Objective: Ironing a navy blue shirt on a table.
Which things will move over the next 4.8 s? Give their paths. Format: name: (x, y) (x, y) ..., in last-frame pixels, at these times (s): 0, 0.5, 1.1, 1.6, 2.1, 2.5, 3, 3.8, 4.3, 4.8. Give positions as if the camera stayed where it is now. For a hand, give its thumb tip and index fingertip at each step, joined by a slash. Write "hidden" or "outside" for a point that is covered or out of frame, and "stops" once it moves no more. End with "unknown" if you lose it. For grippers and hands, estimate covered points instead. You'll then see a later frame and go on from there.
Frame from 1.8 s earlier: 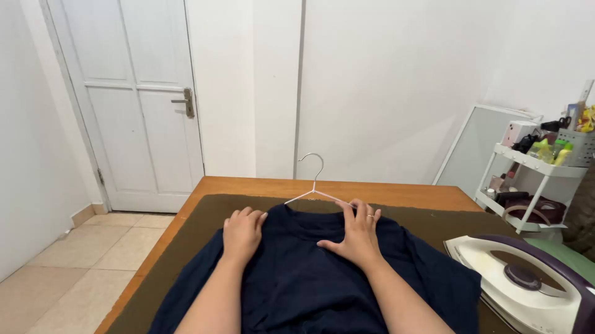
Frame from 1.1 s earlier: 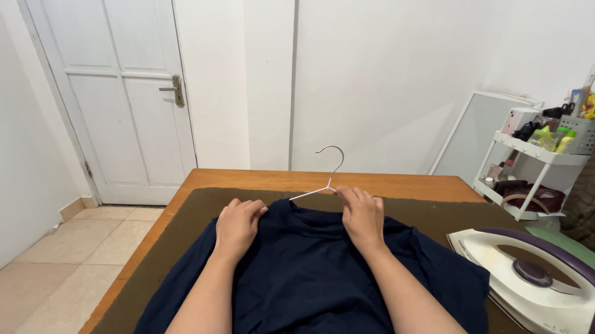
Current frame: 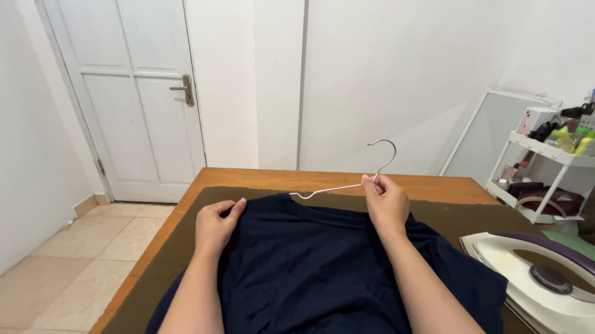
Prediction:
navy blue shirt: (316, 274) (318, 277) (318, 276) (317, 278) (314, 284) (319, 281) (315, 282) (321, 287) (327, 289) (339, 256)
white wire clothes hanger: (372, 186) (369, 185) (367, 184) (363, 186) (371, 189) (395, 184) (348, 196) (248, 175) (229, 193) (229, 193)
left hand: (245, 201)/(239, 209) (246, 209)/(241, 215) (285, 198)/(291, 201) (285, 202)/(279, 217) (284, 214)/(271, 228) (280, 218)/(269, 229) (281, 214)/(281, 210) (192, 204)/(199, 218) (238, 205)/(231, 204) (286, 218)/(274, 222)
right hand: (364, 177)/(369, 193) (364, 176)/(368, 194) (364, 176)/(371, 184) (314, 204)/(317, 201) (318, 210)/(320, 209) (336, 183)/(342, 184) (321, 216)/(304, 195) (358, 228)/(363, 211) (394, 229)/(405, 213) (424, 152)/(432, 151)

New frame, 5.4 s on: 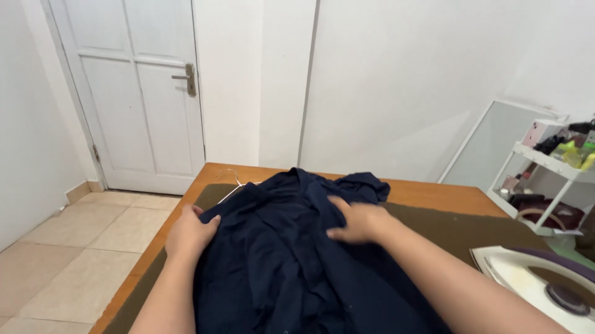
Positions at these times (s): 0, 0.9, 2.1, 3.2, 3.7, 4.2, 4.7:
navy blue shirt: (302, 260) (325, 257) (319, 258) (320, 251) (309, 237) (305, 218) (314, 256)
left hand: (217, 218)/(197, 214) (296, 239)/(274, 214) (258, 226)/(251, 215) (234, 246)/(231, 222) (241, 215)/(245, 191) (206, 194)/(206, 178) (240, 233)/(219, 217)
right hand: (330, 236)/(332, 196) (394, 188)/(409, 148) (420, 246)/(423, 230) (367, 323)/(346, 279) (420, 196)/(409, 179) (503, 228)/(501, 216) (352, 220)/(348, 193)

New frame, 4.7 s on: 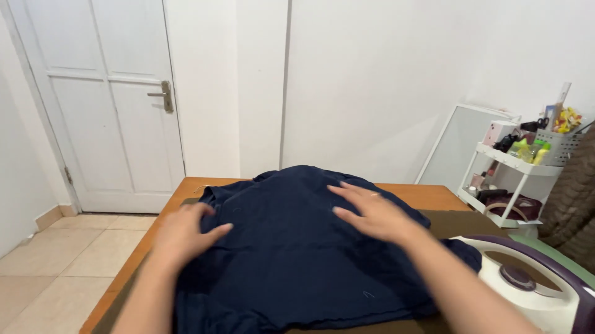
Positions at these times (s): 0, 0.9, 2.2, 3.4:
left hand: (229, 231)/(208, 216) (212, 217)/(203, 206) (188, 201)/(190, 178) (247, 231)/(251, 210)
right hand: (337, 213)/(333, 189) (324, 233)/(323, 217) unknown

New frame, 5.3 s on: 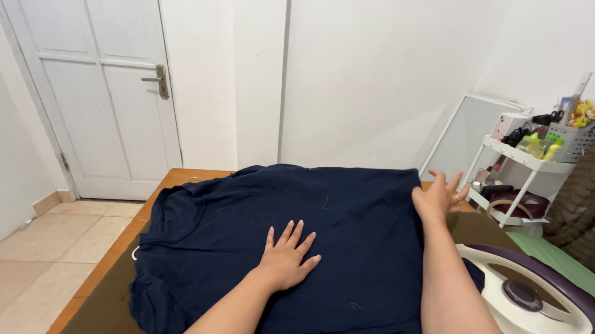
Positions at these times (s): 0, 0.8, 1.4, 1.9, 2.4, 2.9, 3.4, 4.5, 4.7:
navy blue shirt: (297, 246) (303, 248) (293, 252) (293, 252) (294, 254) (299, 256) (307, 254) stops
left hand: (319, 258)/(313, 234) (304, 248)/(291, 224) (303, 249)/(291, 224) (354, 281)/(349, 250) (357, 280)/(350, 251) (357, 282)/(350, 251) (354, 283)/(350, 253) stops
right hand: (417, 193)/(424, 171) (374, 208)/(384, 195) (484, 270)/(481, 253) (459, 249)/(462, 241) (456, 273)/(459, 254) (388, 223)/(377, 196) (379, 229)/(377, 214) (445, 215)/(435, 207) (401, 203)/(397, 204)

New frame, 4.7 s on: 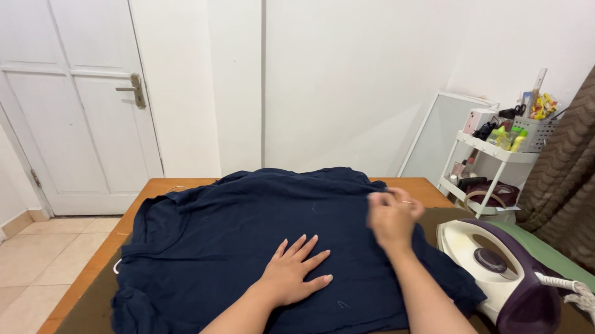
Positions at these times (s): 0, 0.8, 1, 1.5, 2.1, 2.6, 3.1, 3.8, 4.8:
white and purple iron: (497, 269) (497, 269) (497, 269) (497, 269) (497, 269) (492, 256) (370, 235) (348, 251) (354, 269)
left hand: (330, 280)/(328, 253) (329, 281)/(327, 254) (329, 282)/(327, 254) (326, 282)/(324, 255) (315, 273)/(313, 247) (317, 267)/(311, 242) (294, 248)/(280, 228) (292, 248)/(279, 228) (293, 256)/(280, 231)
right hand: (372, 197)/(370, 198) (323, 215)/(325, 207) (365, 205)/(372, 201) (349, 223)/(353, 199) (436, 200)/(437, 192) (470, 219)/(483, 217) (383, 200)/(389, 201) (350, 199)/(352, 208) (356, 213)/(344, 206)

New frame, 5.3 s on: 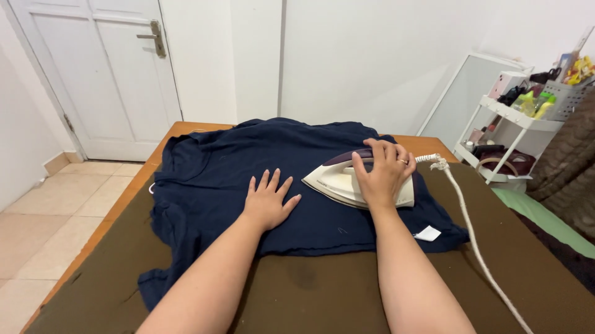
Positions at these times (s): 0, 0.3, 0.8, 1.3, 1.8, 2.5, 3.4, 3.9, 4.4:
white and purple iron: (361, 182) (353, 184) (328, 188) (343, 183) (337, 184) (336, 180) (330, 198) (354, 197) (335, 231)
left hand: (298, 199)/(289, 177) (280, 197)/(276, 177) (269, 189)/(271, 175) (270, 191)/(272, 177) (269, 191)/(272, 177) (265, 193)/(270, 179) (263, 199)/(268, 183) stops
right hand: (354, 156)/(363, 147) (335, 160)/(355, 154) (309, 169)/(331, 158) (339, 157)/(350, 149) (330, 161)/(348, 144) (336, 165)/(335, 152) (335, 172)/(336, 164) (348, 161)/(358, 165) (322, 195)/(346, 205)

